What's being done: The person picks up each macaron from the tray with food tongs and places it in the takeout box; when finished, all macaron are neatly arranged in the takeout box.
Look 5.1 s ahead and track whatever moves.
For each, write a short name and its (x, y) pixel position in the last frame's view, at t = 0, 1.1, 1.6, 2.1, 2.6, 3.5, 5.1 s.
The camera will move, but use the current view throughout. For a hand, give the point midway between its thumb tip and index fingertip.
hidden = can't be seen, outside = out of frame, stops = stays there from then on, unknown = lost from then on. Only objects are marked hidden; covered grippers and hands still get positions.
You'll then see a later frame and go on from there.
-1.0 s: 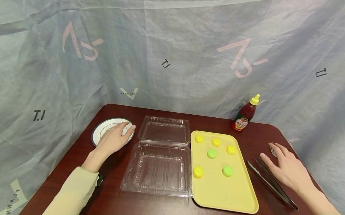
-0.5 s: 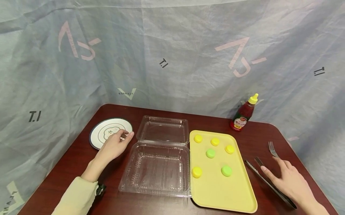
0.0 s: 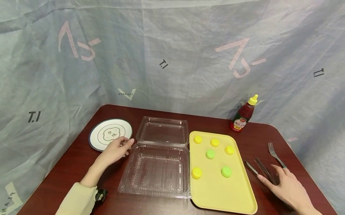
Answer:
metal food tongs: (271, 185) (270, 184) (271, 184) (272, 183) (274, 179) (270, 166) (228, 174)
left hand: (134, 142) (138, 150) stops
right hand: (269, 171) (266, 177) (265, 176) (266, 175) (269, 170) (261, 158) (221, 176)

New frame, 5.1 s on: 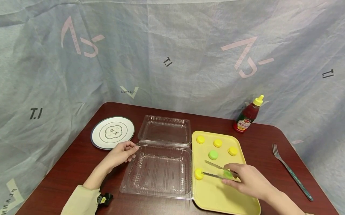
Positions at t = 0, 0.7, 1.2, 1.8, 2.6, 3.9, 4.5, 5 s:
metal food tongs: (232, 176) (227, 178) (227, 178) (228, 178) (238, 163) (206, 152) (191, 154) (182, 158)
yellow macaron: (199, 174) (199, 174) (200, 173) (201, 173) (209, 155) (177, 150) (164, 154) (157, 158)
right hand: (224, 178) (220, 181) (219, 181) (222, 179) (231, 163) (198, 154) (185, 158) (176, 159)

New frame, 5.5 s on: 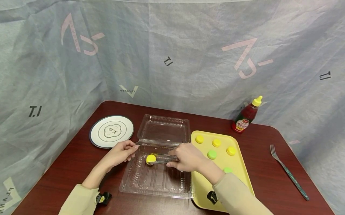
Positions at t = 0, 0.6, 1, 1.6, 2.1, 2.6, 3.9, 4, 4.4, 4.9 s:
metal food tongs: (176, 159) (174, 160) (174, 159) (181, 155) (195, 153) (219, 156) (253, 180) (254, 181) stops
right hand: (170, 161) (168, 162) (168, 162) (175, 157) (188, 154) (212, 158) (246, 181) (246, 182) stops

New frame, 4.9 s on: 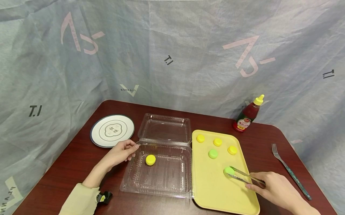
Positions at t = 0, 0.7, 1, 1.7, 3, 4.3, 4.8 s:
metal food tongs: (256, 182) (256, 181) (255, 177) (244, 164) (206, 155) (176, 171) (173, 173)
green macaron: (229, 172) (229, 172) (227, 169) (215, 156) (179, 154) (150, 172) (147, 177)
right hand: (248, 184) (248, 183) (247, 178) (236, 164) (200, 159) (171, 174) (167, 176)

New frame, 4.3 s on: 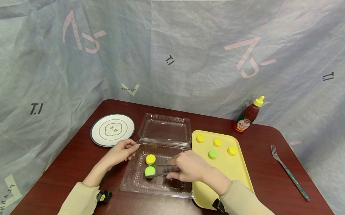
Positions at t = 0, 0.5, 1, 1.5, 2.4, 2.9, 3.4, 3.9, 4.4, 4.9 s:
metal food tongs: (176, 171) (173, 173) (173, 173) (172, 174) (184, 163) (201, 156) (220, 152) (230, 154) (234, 156) (237, 159)
right hand: (171, 173) (167, 176) (166, 177) (166, 177) (178, 164) (193, 157) (212, 152) (223, 153) (228, 156) (231, 159)

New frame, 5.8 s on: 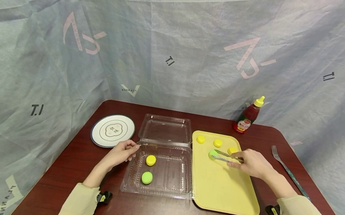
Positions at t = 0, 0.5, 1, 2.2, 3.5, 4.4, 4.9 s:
metal food tongs: (237, 160) (238, 160) (239, 157) (223, 149) (191, 157) (187, 158) (187, 158)
green macaron: (213, 154) (214, 154) (214, 152) (196, 146) (167, 159) (164, 161) (164, 162)
right hand: (230, 161) (232, 160) (232, 158) (219, 154) (189, 162) (185, 164) (185, 164)

